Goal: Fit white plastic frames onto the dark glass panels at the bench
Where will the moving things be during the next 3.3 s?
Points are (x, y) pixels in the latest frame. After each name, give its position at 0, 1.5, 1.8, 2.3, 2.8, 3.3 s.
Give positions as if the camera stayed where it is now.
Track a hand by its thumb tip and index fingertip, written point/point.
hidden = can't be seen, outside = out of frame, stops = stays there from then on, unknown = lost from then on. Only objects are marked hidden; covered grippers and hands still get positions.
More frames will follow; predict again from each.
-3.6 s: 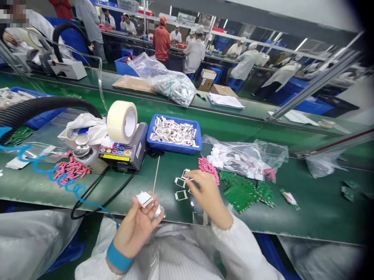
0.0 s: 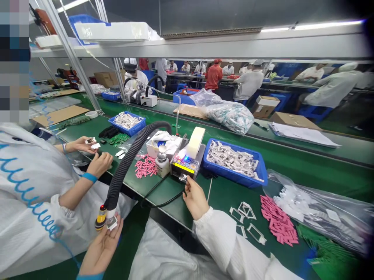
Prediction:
white plastic frame assembly: (112, 223) (220, 215) (208, 206) (246, 247) (250, 251) (244, 231)
green circuit board: hidden hidden hidden hidden (337, 274) (250, 213)
dark glass panel: (183, 179) (222, 218) hidden hidden hidden hidden
left hand: (107, 222)/(110, 212) (219, 215)/(218, 204) (210, 210)/(210, 206) (242, 235)/(242, 229) (248, 240)/(255, 242) (243, 226)/(244, 221)
right hand: (188, 174)/(188, 179) (229, 211)/(230, 204) (210, 244)/(213, 209) (256, 256)/(251, 247) (321, 266)/(313, 258) (262, 240)/(257, 238)

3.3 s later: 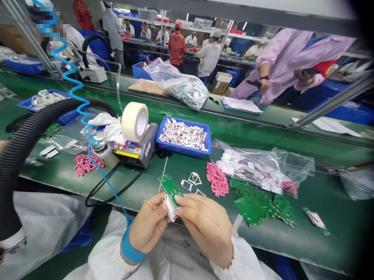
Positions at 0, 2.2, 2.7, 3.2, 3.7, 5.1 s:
green circuit board: (172, 191) (286, 146) (286, 146) hidden hidden hidden
green circuit board: (316, 221) hidden (318, 220) (281, 211) (143, 202) (153, 180)
white plastic frame assembly: (316, 219) hidden (339, 227) (315, 217) (144, 205) (151, 176)
pink rubber strip: hidden hidden hidden (291, 211) (141, 209) (152, 179)
right hand: (186, 210)/(179, 213) (291, 161)/(289, 155) (320, 223)/(326, 225) (291, 216)/(288, 209) (143, 213)/(140, 199) (155, 181)/(154, 180)

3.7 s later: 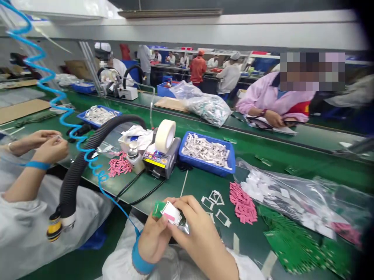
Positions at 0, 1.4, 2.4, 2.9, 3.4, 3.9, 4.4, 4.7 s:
green circuit board: (166, 212) (174, 192) (177, 196) (179, 198) (179, 198) (179, 198) (179, 198) (176, 205)
white plastic frame assembly: (172, 213) (176, 187) (171, 185) (100, 220) (44, 254) (111, 246) (127, 223) (139, 218)
pink rubber strip: (169, 216) (176, 190) (168, 189) (132, 210) (85, 238) (123, 229) (133, 211) (143, 211)
left hand: (164, 212)/(170, 194) (170, 186)/(178, 188) (167, 189)/(174, 182) (112, 214)/(114, 212) (76, 238)/(75, 233) (124, 236)/(135, 224) (137, 219)/(144, 211) (143, 214)/(148, 207)
right hand: (171, 221)/(169, 207) (180, 192)/(178, 191) (173, 193)/(171, 196) (134, 212)/(137, 215) (97, 231)/(89, 241) (128, 228)/(126, 234) (141, 224)/(135, 217) (176, 196)/(171, 193)

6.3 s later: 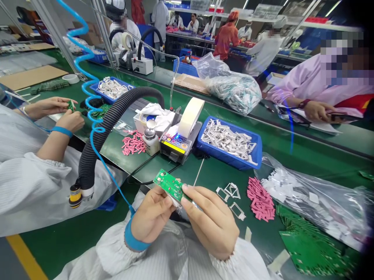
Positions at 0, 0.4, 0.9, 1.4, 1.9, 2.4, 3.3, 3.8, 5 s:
green circuit board: (174, 187) (178, 214) (170, 224) (168, 227) (193, 202) (201, 206) (208, 212) (211, 206) (269, 151)
white plastic frame assembly: (174, 200) (179, 198) (184, 197) (189, 196) (194, 194) (209, 204) hidden hidden hidden
pink rubber strip: (174, 189) (181, 193) hidden hidden hidden hidden hidden hidden hidden
left hand: (173, 197)/(177, 186) (174, 199)/(187, 193) (176, 197)/(185, 212) (173, 201)/(185, 209) (200, 201)/(198, 183) (211, 209)/(214, 187) (229, 216)/(230, 189) (223, 205)/(224, 183) (184, 189)/(184, 183)
right hand: (188, 207)/(180, 202) (199, 215)/(196, 215) (192, 225)/(184, 223) (194, 219)/(180, 220) (204, 205)/(200, 195) (224, 221)/(219, 208) (240, 228)/(234, 212) (233, 212)/(247, 185) (289, 151)/(287, 149)

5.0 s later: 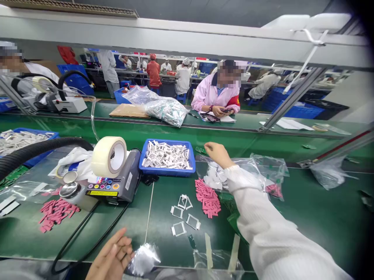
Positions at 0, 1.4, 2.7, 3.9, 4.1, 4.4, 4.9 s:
empty white plastic frame: (178, 229) (104, 257) outside outside outside outside outside
dark glass panel: hidden (146, 189) outside outside outside outside (127, 278)
left hand: (119, 239)/(124, 228) (95, 255)/(102, 246) outside unknown
right hand: (204, 148)/(204, 147) (152, 191)/(144, 187) outside outside outside (131, 279)/outside (135, 256)/(136, 266)

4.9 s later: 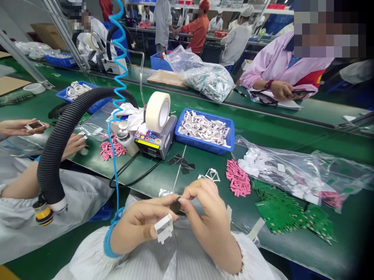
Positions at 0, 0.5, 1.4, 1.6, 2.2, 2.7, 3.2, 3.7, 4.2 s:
empty white plastic frame: (164, 228) (144, 193) (140, 220) (146, 227) (153, 222) (144, 209) (140, 199) (147, 206) (154, 193)
dark glass panel: (176, 206) (152, 184) (161, 202) (164, 203) (165, 198) (159, 190) (157, 185) (165, 193) (163, 194)
left hand: (161, 230)/(175, 219) (140, 187)/(149, 183) (136, 208)/(156, 212) (139, 224)/(161, 217) (148, 228)/(167, 212) (138, 200)/(157, 199) (136, 186)/(153, 188) (141, 196)/(160, 193) (150, 195)/(163, 182)
right hand: (182, 195)/(183, 201) (178, 195)/(176, 201) (173, 219)/(167, 189) (173, 193)/(173, 197) (172, 186)/(174, 195) (172, 199)/(171, 206) (177, 188)/(175, 186) (165, 194)/(159, 184) (165, 204)/(163, 185)

